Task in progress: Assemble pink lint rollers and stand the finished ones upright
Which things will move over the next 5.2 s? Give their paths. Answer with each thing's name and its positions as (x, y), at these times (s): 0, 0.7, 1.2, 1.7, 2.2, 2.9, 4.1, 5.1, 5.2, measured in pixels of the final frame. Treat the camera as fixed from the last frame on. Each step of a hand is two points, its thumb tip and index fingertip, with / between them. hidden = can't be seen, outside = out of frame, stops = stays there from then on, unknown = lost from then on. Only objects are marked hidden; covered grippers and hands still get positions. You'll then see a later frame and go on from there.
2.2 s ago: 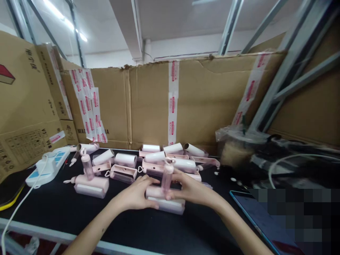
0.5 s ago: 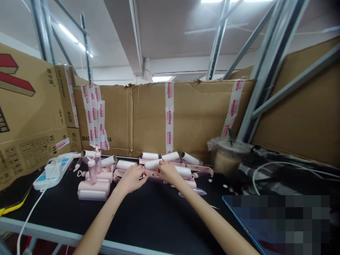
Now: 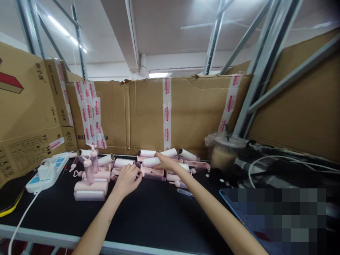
white adhesive roll: (152, 162) (168, 174) (154, 175) (145, 168) (152, 184) stops
translucent purple roller cover: hidden (152, 191) (151, 196) (151, 196) (170, 200) (167, 199) stops
pink roller frame: (152, 172) (152, 172) (152, 172) (152, 172) (152, 172) (148, 164) (138, 161) (141, 170) (143, 171)
translucent handle with heart loop: (154, 178) (154, 178) (154, 178) (154, 178) (154, 178) (154, 178) (160, 163) (149, 175) (150, 175)
round pink end cap: hidden (146, 194) (162, 204) stops
round pink end cap: hidden (158, 195) (173, 203) stops
left hand: (140, 173)/(141, 174) (144, 197)/(148, 178) (150, 179)/(147, 167) (141, 166)/(137, 161) (149, 186)/(147, 178) (143, 172)/(141, 166) (136, 152)/(140, 152) (143, 157)/(146, 160) (144, 159)/(145, 160)
right hand: (156, 168)/(155, 158) (169, 181)/(169, 171) (156, 179)/(156, 169) (157, 197)/(152, 198) (173, 190)/(168, 194) (155, 176)/(152, 167) (162, 161)/(163, 159) (159, 175)/(148, 166) (160, 176)/(149, 167)

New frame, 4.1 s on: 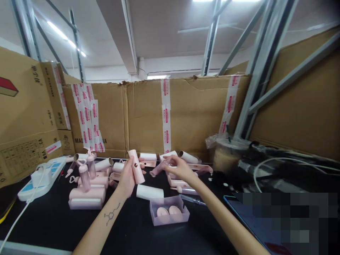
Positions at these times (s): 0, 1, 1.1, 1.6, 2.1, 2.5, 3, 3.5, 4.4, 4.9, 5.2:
translucent purple roller cover: (169, 212) (169, 212) (169, 212) (169, 212) (169, 212) (169, 212) (169, 212) (169, 212) (162, 222) (161, 217) (161, 217)
pink roller frame: (136, 166) (140, 176) (141, 176) (142, 174) (141, 171) (145, 172) (144, 177) (144, 176) (144, 175) (146, 172) (146, 172)
translucent handle with heart loop: (159, 168) (149, 180) (150, 180) (152, 179) (157, 182) (162, 183) (155, 181) (157, 178) (160, 180) stops
round pink end cap: (163, 212) (163, 212) (163, 212) (163, 212) (163, 212) (163, 212) (163, 212) (163, 212) (163, 212) (163, 212) (165, 192)
left hand: (134, 156)/(139, 156) (141, 162)/(145, 164) (143, 164)/(144, 165) (143, 164)/(147, 165) (142, 166)/(150, 169) (146, 167)/(152, 170) (145, 166)/(151, 170) unknown
right hand: (162, 165)/(163, 163) (159, 181)/(147, 171) (160, 182)/(148, 173) (154, 182)/(150, 171) (155, 185)/(151, 175) (153, 184)/(150, 183) (160, 186)/(153, 176) (154, 180)/(153, 172) (153, 182)/(151, 180) (161, 201)/(158, 196) (155, 216)/(155, 220)

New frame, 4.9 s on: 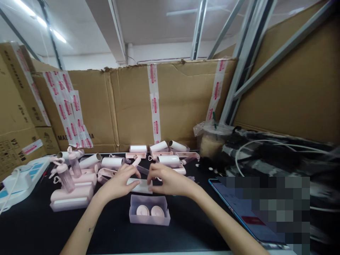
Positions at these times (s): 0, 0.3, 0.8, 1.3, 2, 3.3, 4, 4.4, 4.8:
white adhesive roll: (140, 186) (140, 184) (140, 166) (139, 167) (130, 162) (134, 164) (171, 140) (165, 143) (169, 142)
pink roller frame: (135, 164) (135, 164) (135, 164) (135, 164) (135, 164) (135, 164) (135, 164) (139, 158) (150, 150)
translucent handle with heart loop: (144, 171) (144, 171) (144, 171) (144, 171) (144, 171) (144, 171) (144, 171) (152, 171) (156, 163)
round pink end cap: (142, 212) (148, 189) (155, 153) (147, 157) (120, 153) hidden hidden hidden hidden
round pink end cap: (157, 212) (157, 212) (157, 212) (157, 212) (156, 210) (147, 158) (166, 128) (158, 132) (161, 132)
left hand: (139, 182)/(141, 178) (138, 191)/(141, 179) (141, 172)/(138, 164) (142, 172)/(139, 165) (131, 159)/(127, 153) (131, 161)/(132, 158) (134, 168)/(135, 163) (135, 163)/(137, 160) (141, 151)/(142, 150)
right hand: (149, 192)/(147, 187) (144, 206)/(144, 210) (157, 155)/(161, 156) (152, 161)/(150, 158) (157, 205)/(153, 206) (146, 176)/(145, 154) (179, 140)/(172, 143) (175, 142)/(169, 143) (184, 142)/(171, 139)

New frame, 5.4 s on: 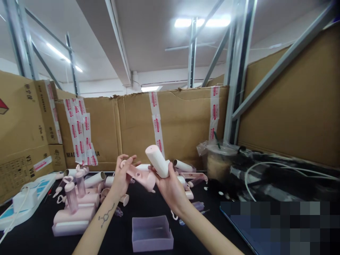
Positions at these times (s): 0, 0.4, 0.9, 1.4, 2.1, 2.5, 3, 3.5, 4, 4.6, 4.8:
white adhesive roll: (158, 161) (152, 160) (146, 170) (147, 170) (143, 173) (146, 175) (142, 173) (143, 174) (141, 169) (121, 153) (134, 161)
translucent purple roller cover: (152, 234) (152, 234) (152, 234) (152, 234) (152, 234) (152, 234) (152, 234) (152, 234) (152, 234) (145, 231) (150, 190)
pink roller frame: (140, 176) (145, 176) (146, 181) (145, 183) (142, 183) (146, 185) (142, 182) (143, 183) (141, 180) (124, 164) (136, 173)
translucent handle with heart loop: (147, 191) (142, 195) (141, 196) (139, 196) (138, 198) (146, 207) (138, 204) (137, 208) (138, 201) (129, 183) (140, 196)
left hand: (132, 158)/(128, 154) (129, 159)/(135, 160) (129, 162)/(138, 162) (130, 161)/(139, 162) (134, 164)/(136, 163) (138, 165)/(142, 166) (135, 166)/(137, 164) (138, 169)/(141, 166) (133, 165)/(132, 162) (110, 154)/(110, 152) (124, 161)/(122, 158)
right hand: (170, 159)/(158, 158) (164, 159)/(162, 156) (151, 170)/(154, 163) (153, 172)/(156, 162) (148, 179)/(148, 166) (156, 171)/(159, 180) (151, 171)/(157, 178) (149, 168)/(151, 175) (152, 162)/(153, 172) (159, 247)/(149, 219) (159, 195)/(154, 171)

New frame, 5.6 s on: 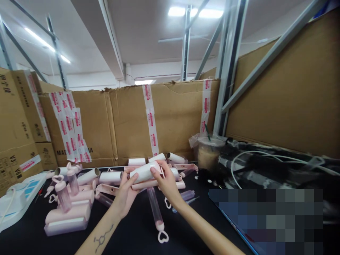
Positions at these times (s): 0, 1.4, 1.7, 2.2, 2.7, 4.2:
white adhesive roll: (145, 172) (144, 196) (144, 195) (140, 189) (128, 195) hidden
translucent purple roller cover: hidden (137, 180) hidden hidden hidden (145, 206)
pink roller frame: (147, 184) (147, 209) (145, 208) (137, 205) (135, 204) (142, 196)
translucent handle with heart loop: (155, 209) (162, 237) (161, 235) (154, 227) (163, 209) (142, 180)
left hand: (136, 173)/(134, 169) (151, 211)/(150, 201) (151, 210)/(149, 201) (144, 203)/(141, 195) (131, 170)/(143, 192) (141, 211)/(139, 190)

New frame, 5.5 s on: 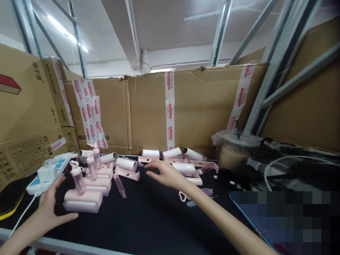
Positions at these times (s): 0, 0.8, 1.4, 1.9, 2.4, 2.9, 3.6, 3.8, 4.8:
white adhesive roll in translucent cover: (126, 164) (155, 172) (160, 175) (160, 175) (160, 175) (160, 175) (160, 175) (160, 176) (163, 180)
pink roller frame: (127, 174) (127, 174) (135, 174) (139, 174) (142, 183) (143, 185) (146, 185) (156, 165) (138, 179)
translucent handle with heart loop: (120, 186) (135, 185) (148, 184) (172, 164) (157, 185) (154, 189) (158, 189) (164, 181) (126, 201)
left hand: (73, 201)/(58, 173) (122, 191)/(130, 182) (148, 190)/(151, 178) (138, 179)/(139, 173) (146, 172)/(145, 176) (145, 171)/(147, 181) (132, 163)/(148, 170) (128, 160)/(142, 160) (138, 182)/(128, 181)
right hand: (147, 171)/(144, 168) (160, 175)/(160, 168) (149, 192)/(143, 171) (170, 167)/(168, 158) (159, 189)/(154, 180) (158, 196)/(153, 185) (158, 194)/(153, 185) (162, 182)/(157, 175) (169, 181)/(169, 177)

